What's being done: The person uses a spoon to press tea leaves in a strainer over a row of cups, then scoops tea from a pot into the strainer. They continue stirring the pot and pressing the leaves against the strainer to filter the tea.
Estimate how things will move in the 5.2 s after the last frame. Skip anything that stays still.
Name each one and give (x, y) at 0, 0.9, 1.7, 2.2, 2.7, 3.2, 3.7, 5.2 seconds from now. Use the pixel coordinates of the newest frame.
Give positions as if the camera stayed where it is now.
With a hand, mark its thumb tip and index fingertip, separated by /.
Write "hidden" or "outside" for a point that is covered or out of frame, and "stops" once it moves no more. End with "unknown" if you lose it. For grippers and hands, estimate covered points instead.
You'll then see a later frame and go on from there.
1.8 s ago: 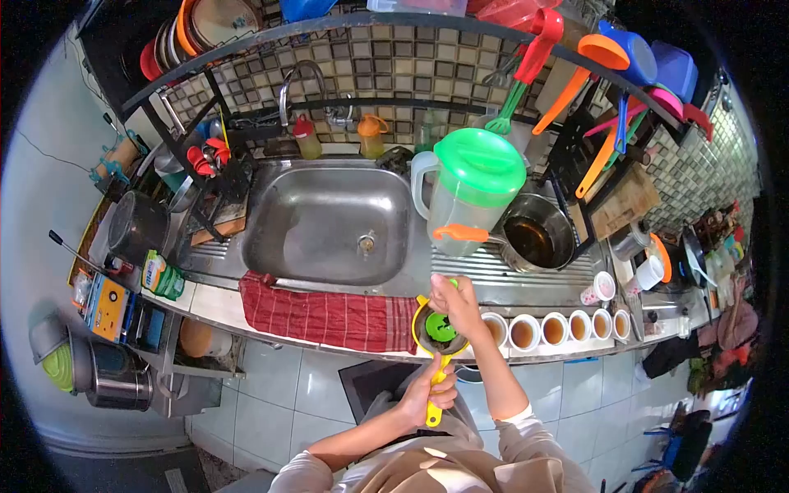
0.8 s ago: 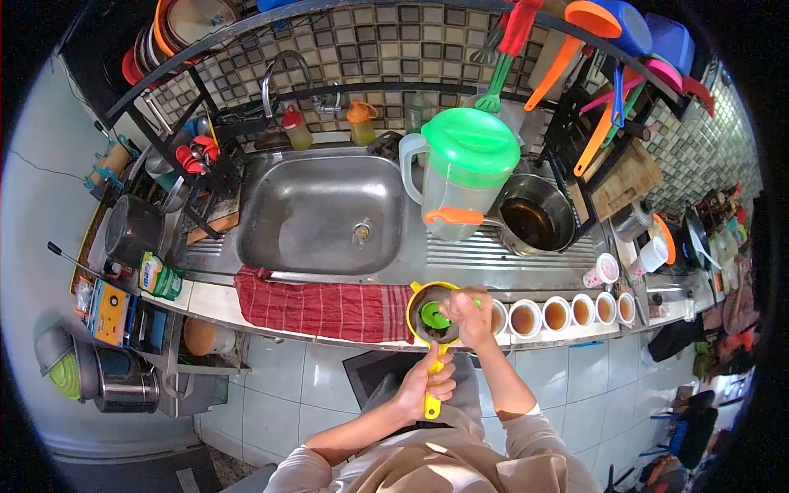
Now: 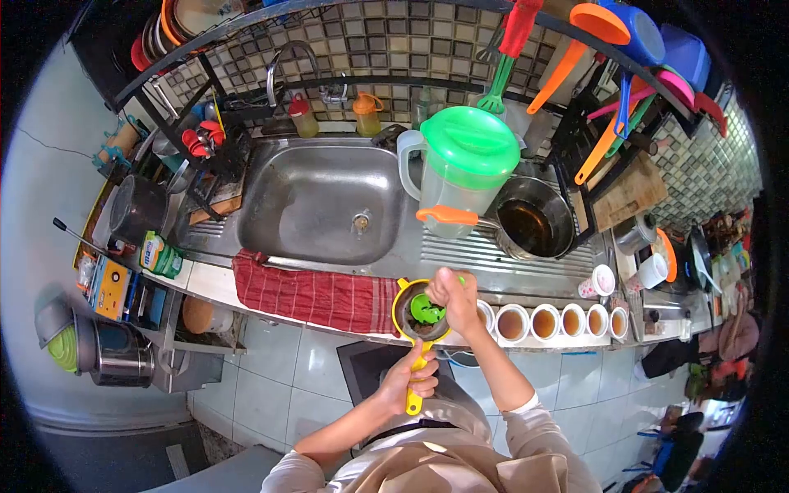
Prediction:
small green plastic ladle: (428, 308) (423, 309) (420, 306) (409, 308) (434, 305) (430, 299) (441, 295) (417, 312)
right hand: (442, 270)/(447, 298) (433, 261)/(445, 288) (475, 269)/(467, 300) (431, 313)/(437, 331) (524, 372)/(490, 371) (518, 363)/(488, 368) (516, 363)/(491, 367) (435, 381)/(439, 379)

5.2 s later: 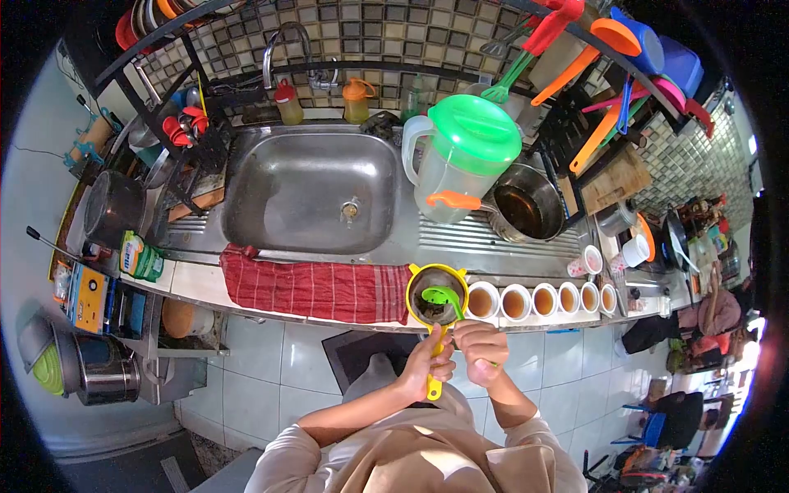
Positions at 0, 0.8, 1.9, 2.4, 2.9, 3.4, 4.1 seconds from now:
small green plastic ladle: (445, 296) (435, 299) (439, 290) (429, 292) (431, 289) (430, 293) (432, 297)
right hand: (474, 362)/(470, 360) (460, 330)/(459, 336) (486, 235)/(481, 270) (452, 268)/(464, 286) (455, 262)/(464, 283) (460, 283)/(465, 303) (439, 273)/(457, 286)

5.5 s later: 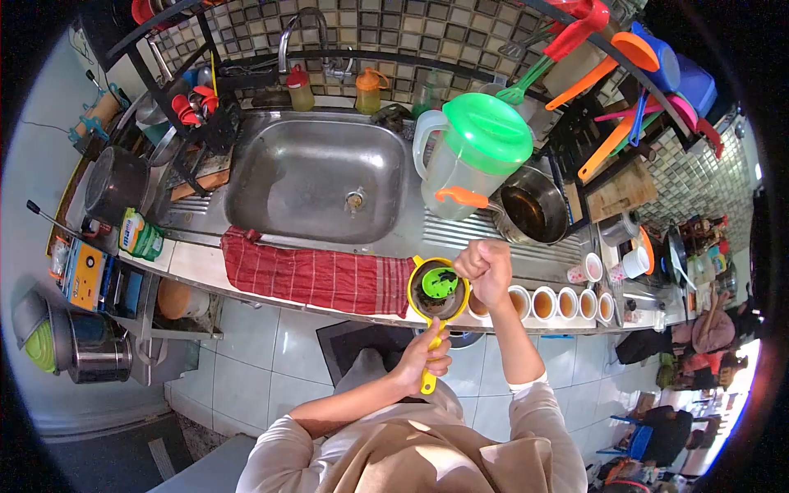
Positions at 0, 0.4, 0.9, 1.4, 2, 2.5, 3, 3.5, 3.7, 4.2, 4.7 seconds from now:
small green plastic ladle: (441, 282) (431, 290) (429, 287) (436, 285) (441, 288) (436, 292) (433, 288) (435, 289) (441, 287) (433, 299) (431, 294)
right hand: (479, 243)/(489, 269) (431, 271)/(445, 286) (431, 261)/(444, 284) (462, 248)/(462, 276) (486, 257)/(485, 284) (438, 270)/(459, 281) (444, 246)/(447, 271) (463, 246)/(459, 273) (484, 245)/(478, 274) (446, 255)/(456, 284) (438, 241)/(441, 277)

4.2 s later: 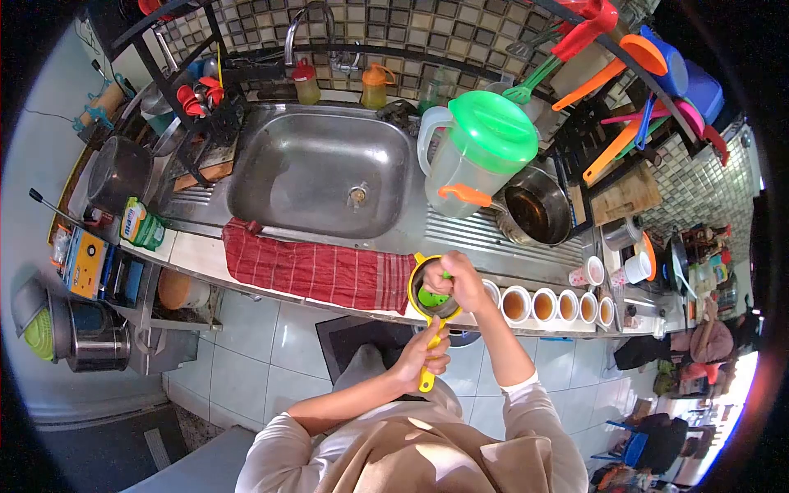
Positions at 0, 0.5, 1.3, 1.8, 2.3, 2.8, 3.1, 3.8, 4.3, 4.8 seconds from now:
yellow mesh strainer: (435, 311) (432, 309) (433, 309) (435, 304) (432, 301) (433, 302) (435, 305) (438, 291) (434, 307) (435, 307)
small green plastic ladle: (433, 296) (430, 291) (437, 289) (441, 281) (440, 268) (442, 284) (444, 292) (443, 303) (442, 295) (442, 290)
right hand: (447, 252)/(457, 282) (440, 238)/(442, 275) (488, 244)/(465, 273) (488, 254)/(477, 282) (475, 303)/(466, 314) (451, 360)/(449, 357) (477, 369)/(466, 366) (497, 365)/(483, 365) (477, 351)/(467, 353) (477, 326)/(473, 333)

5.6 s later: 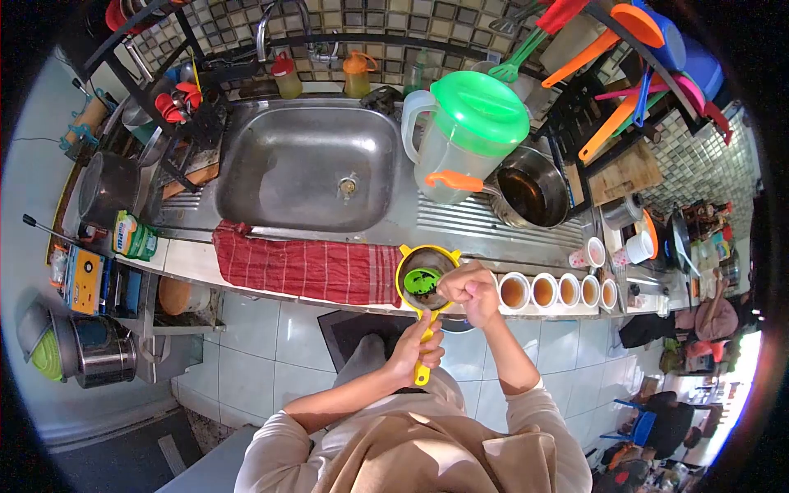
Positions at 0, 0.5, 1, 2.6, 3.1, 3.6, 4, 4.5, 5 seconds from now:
small green plastic ladle: (424, 281) (439, 286) (432, 292) (425, 287) (430, 285) (451, 284) (467, 277) (549, 204) (547, 197)
right hand: (467, 287)/(476, 292) (501, 324)/(494, 332) (470, 339)/(463, 343) (441, 249)/(455, 263) (467, 248)/(465, 271) (503, 292)/(492, 293) (555, 295)/(528, 299) (564, 250)/(554, 237) (549, 208)/(548, 204)

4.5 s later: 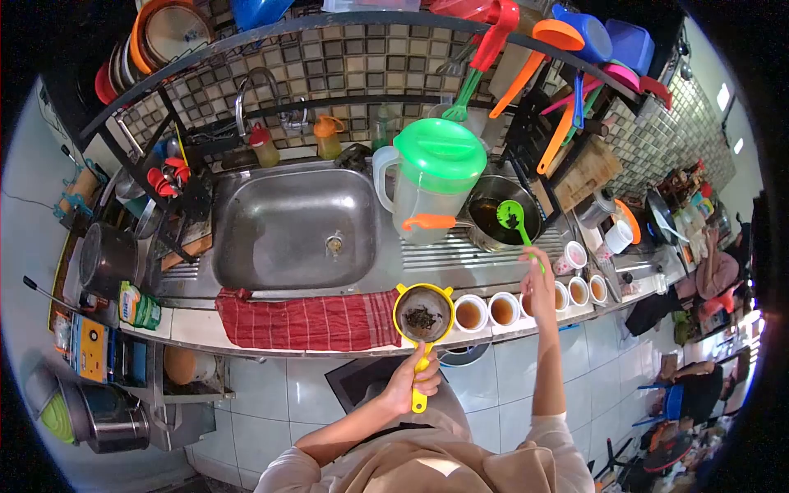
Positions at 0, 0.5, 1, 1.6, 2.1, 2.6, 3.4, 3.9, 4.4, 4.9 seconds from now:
small green plastic ladle: (515, 222) (516, 216) (513, 217) (503, 215) (513, 206) (498, 219) (508, 226) (499, 222) stops
right hand: (537, 259)/(527, 250) (520, 226)/(519, 223) (530, 213)/(524, 216) (524, 204)/(513, 207) (522, 211)/(517, 212) (524, 202)/(514, 212) (524, 207)/(516, 215) (534, 207)/(523, 212) (533, 210)/(524, 214) (540, 210)/(529, 214)

